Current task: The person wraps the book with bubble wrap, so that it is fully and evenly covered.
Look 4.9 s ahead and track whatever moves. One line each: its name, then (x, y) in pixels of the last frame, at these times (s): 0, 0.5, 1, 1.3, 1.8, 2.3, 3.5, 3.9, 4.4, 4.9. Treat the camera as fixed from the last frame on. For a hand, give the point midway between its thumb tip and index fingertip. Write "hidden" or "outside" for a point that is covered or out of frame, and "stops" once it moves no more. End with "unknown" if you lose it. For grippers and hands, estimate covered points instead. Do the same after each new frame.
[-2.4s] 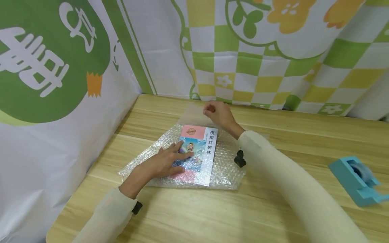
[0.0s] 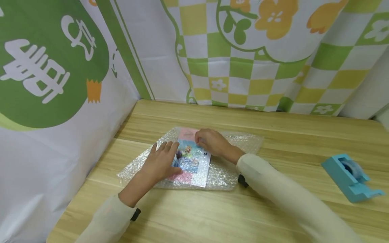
right hand: (200, 145) (201, 147) (199, 146) (207, 143) (231, 137) (249, 139) (255, 143) (254, 141) (246, 133) (233, 128)

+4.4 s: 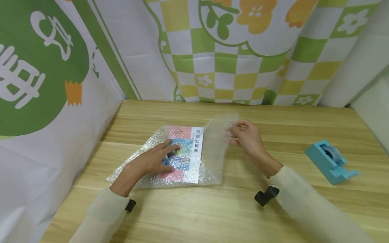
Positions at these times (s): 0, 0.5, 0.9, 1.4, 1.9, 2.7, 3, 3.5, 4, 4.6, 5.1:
clear bubble wrap sheet: (180, 155) (177, 155) (175, 156) (172, 156) (171, 156) (172, 156) (172, 156) (172, 157) (172, 157) (169, 158) (168, 158)
right hand: (234, 127) (221, 123) (208, 122) (196, 124) (191, 124) (186, 140) (185, 143) (185, 145) stops

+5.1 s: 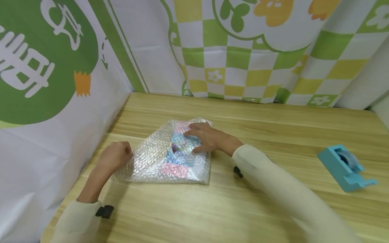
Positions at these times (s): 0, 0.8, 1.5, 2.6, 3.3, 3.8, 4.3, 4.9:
clear bubble wrap sheet: (174, 153) (175, 153) (181, 153) (189, 152) stops
left hand: (135, 154) (141, 147) (162, 143) (193, 155) (193, 155) (193, 162) (189, 157) (189, 157)

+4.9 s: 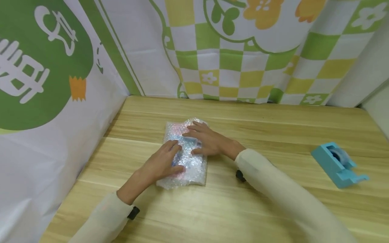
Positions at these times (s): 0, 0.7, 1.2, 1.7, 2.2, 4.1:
right hand: (190, 144) (207, 141) (229, 137) (256, 139) (279, 139) (357, 165)

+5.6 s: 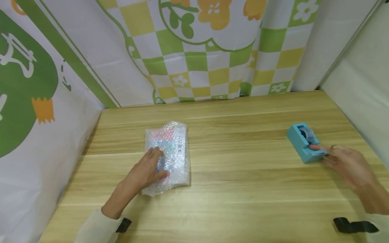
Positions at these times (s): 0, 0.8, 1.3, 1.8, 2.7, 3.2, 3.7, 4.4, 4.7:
piece of clear tape: hidden hidden hidden (317, 162) (280, 145) (235, 136) (205, 141) (184, 142) (185, 149)

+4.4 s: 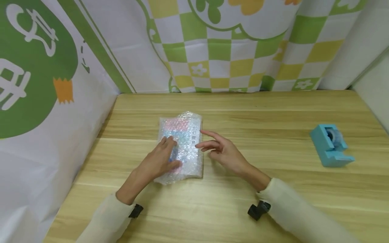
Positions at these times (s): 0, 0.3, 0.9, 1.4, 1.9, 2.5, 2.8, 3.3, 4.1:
piece of clear tape: (199, 134) (200, 141) (199, 149) (189, 148) (185, 150) (184, 151) (184, 151) (185, 150) hidden
right hand: (208, 141) (206, 142) (201, 147) (193, 144) (189, 148) (188, 151) (189, 151) (189, 147) unknown

